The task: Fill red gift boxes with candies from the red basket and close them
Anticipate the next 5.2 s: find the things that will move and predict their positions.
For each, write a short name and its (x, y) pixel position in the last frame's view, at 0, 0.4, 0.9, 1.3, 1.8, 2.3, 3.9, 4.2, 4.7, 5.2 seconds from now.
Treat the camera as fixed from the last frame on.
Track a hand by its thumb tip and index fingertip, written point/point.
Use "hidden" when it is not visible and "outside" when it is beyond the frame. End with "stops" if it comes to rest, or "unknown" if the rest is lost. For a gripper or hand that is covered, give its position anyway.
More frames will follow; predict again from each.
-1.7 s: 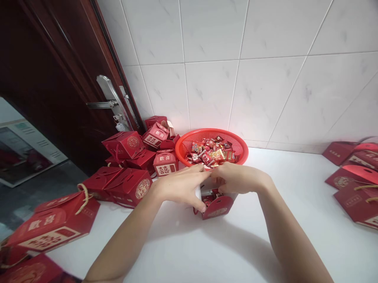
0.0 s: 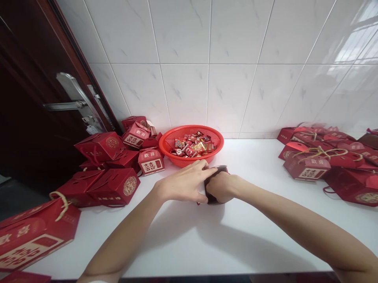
red gift box with red cord handle: (215, 186) (215, 183) (215, 183) (214, 183) (214, 181) (213, 180) (209, 184) (207, 181) stops
left hand: (207, 202)/(221, 173) (205, 198)/(218, 175) (206, 199)/(220, 171) (205, 198)/(218, 171) (205, 195)/(215, 175) (204, 196)/(215, 171) (203, 197)/(216, 171) (203, 183)/(210, 166) (205, 172)/(207, 160) (206, 168)/(208, 162)
right hand: (212, 200)/(216, 195) (208, 195)/(211, 188) (219, 194)/(217, 198) (220, 191)/(218, 195) (221, 185)/(220, 192) (216, 186)/(214, 192) unknown

